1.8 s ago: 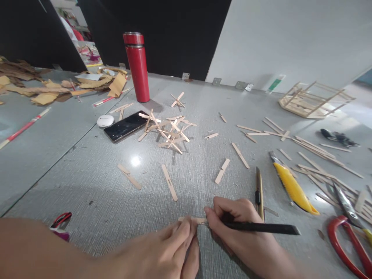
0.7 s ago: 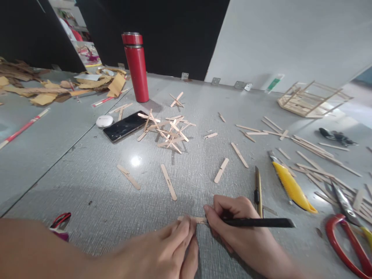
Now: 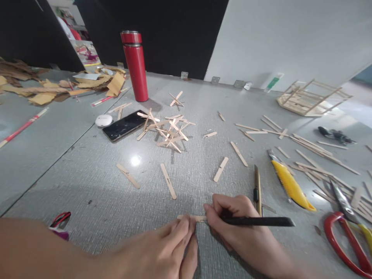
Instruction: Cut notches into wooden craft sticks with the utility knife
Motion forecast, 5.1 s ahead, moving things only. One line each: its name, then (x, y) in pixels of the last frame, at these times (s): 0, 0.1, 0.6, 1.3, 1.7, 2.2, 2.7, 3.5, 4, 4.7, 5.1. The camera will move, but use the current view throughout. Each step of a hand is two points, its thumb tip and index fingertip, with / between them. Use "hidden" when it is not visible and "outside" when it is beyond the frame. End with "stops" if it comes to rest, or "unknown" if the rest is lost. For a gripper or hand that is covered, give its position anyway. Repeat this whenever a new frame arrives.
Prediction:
black pen: (252, 222) (252, 219) (252, 221) (257, 214) (245, 218) (243, 216) (247, 213) (244, 219) (245, 218) (247, 217) (247, 222)
right hand: (204, 204)/(225, 228) (205, 203)/(224, 229) (205, 203)/(223, 230) (207, 200)/(223, 227) (200, 202)/(218, 227) (199, 202)/(216, 228) (202, 201)/(219, 226) (199, 202)/(222, 224) (201, 202)/(223, 222) (204, 203)/(224, 224) (199, 202)/(217, 229)

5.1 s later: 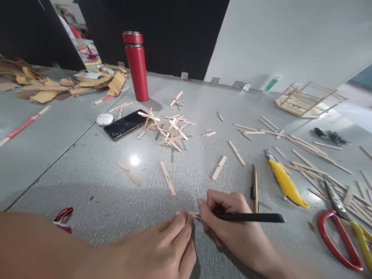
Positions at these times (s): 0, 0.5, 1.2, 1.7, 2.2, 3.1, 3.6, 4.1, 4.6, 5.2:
black pen: (244, 217) (237, 213) (238, 215) (240, 215) (239, 216) (239, 216) (240, 215) (322, 203) (330, 192) (321, 197)
marked wooden craft stick: (195, 215) (195, 215) (195, 215) (195, 215) (195, 215) (195, 215) (195, 215) (195, 215) (195, 215) (195, 236)
left hand: (183, 247)/(190, 233) (179, 246)/(190, 233) (176, 246)/(188, 234) (177, 246)/(190, 232) (177, 247)/(190, 233) (172, 247)/(189, 234) (176, 249)/(190, 234) (176, 276)/(190, 268) unknown
right hand: (198, 199)/(215, 224) (195, 199)/(211, 222) (198, 200)/(215, 222) (200, 202)/(221, 220) (196, 199)/(213, 224) (196, 201)/(215, 223) (198, 201)/(220, 221) (239, 173)/(261, 206) (248, 161)/(266, 192) (244, 169)/(255, 188)

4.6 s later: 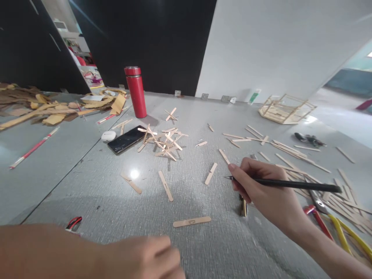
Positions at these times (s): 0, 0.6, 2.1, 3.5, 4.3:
black pen: (281, 184) (273, 187) (234, 214) stops
marked wooden craft stick: (192, 222) (192, 238) (196, 224) stops
right hand: (227, 164)/(242, 189) (221, 171)/(233, 186) (195, 208)/(214, 222) (197, 207)/(215, 225) (198, 209)/(219, 222)

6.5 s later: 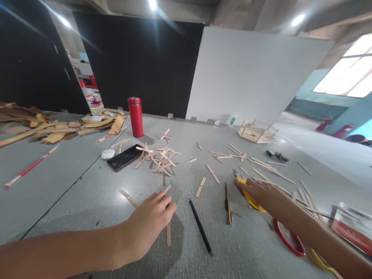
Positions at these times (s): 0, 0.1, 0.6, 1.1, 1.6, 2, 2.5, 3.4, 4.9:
yellow utility knife: (249, 195) (247, 199) (227, 227) (229, 207) (223, 198) (233, 174) (231, 177) (237, 174) (207, 220)
marked wooden craft stick: (169, 233) (169, 233) (176, 216) (183, 219) stops
left hand: (156, 229)/(168, 222) (154, 237)/(164, 235) (129, 241)/(183, 235) (148, 244)/(189, 230) (144, 248)/(190, 230) (152, 241)/(190, 230) (153, 239)/(190, 232) (153, 238)/(190, 231) (175, 249)/(192, 222)
right hand: (258, 189)/(237, 183) (258, 190)/(241, 187) (216, 216)/(199, 218) (197, 201)/(196, 210) (205, 187)/(202, 186) (212, 177)/(214, 186) (227, 165)/(223, 176) (231, 159)/(230, 174) (189, 212)/(189, 218)

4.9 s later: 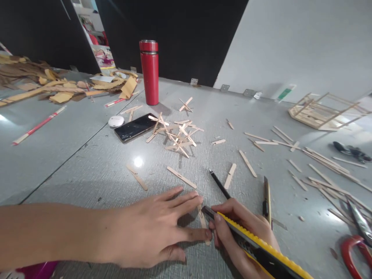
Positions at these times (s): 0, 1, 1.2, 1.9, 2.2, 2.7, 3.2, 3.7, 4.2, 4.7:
yellow utility knife: (256, 248) (259, 258) (259, 259) (258, 253) (258, 255) (264, 256) (263, 256) (258, 253) (252, 251) (257, 252)
left hand: (191, 259)/(219, 231) (189, 248)/(215, 230) (189, 244)/(217, 229) (187, 245)/(212, 232) (182, 239)/(215, 231) (182, 238)/(213, 233) (180, 241)/(212, 233) (187, 241)/(211, 235) (186, 242)/(211, 234) (180, 240)/(211, 234)

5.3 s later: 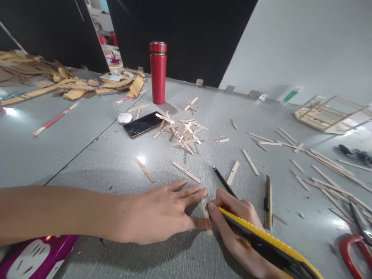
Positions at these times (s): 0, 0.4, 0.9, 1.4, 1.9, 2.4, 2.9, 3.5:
yellow utility knife: (263, 243) (267, 239) (264, 236) (259, 244) (264, 243) (265, 243) (264, 240) (270, 242)
left hand: (177, 224)/(213, 223) (176, 229)/(214, 224) (180, 224)/(215, 221) (181, 227)/(214, 224) stops

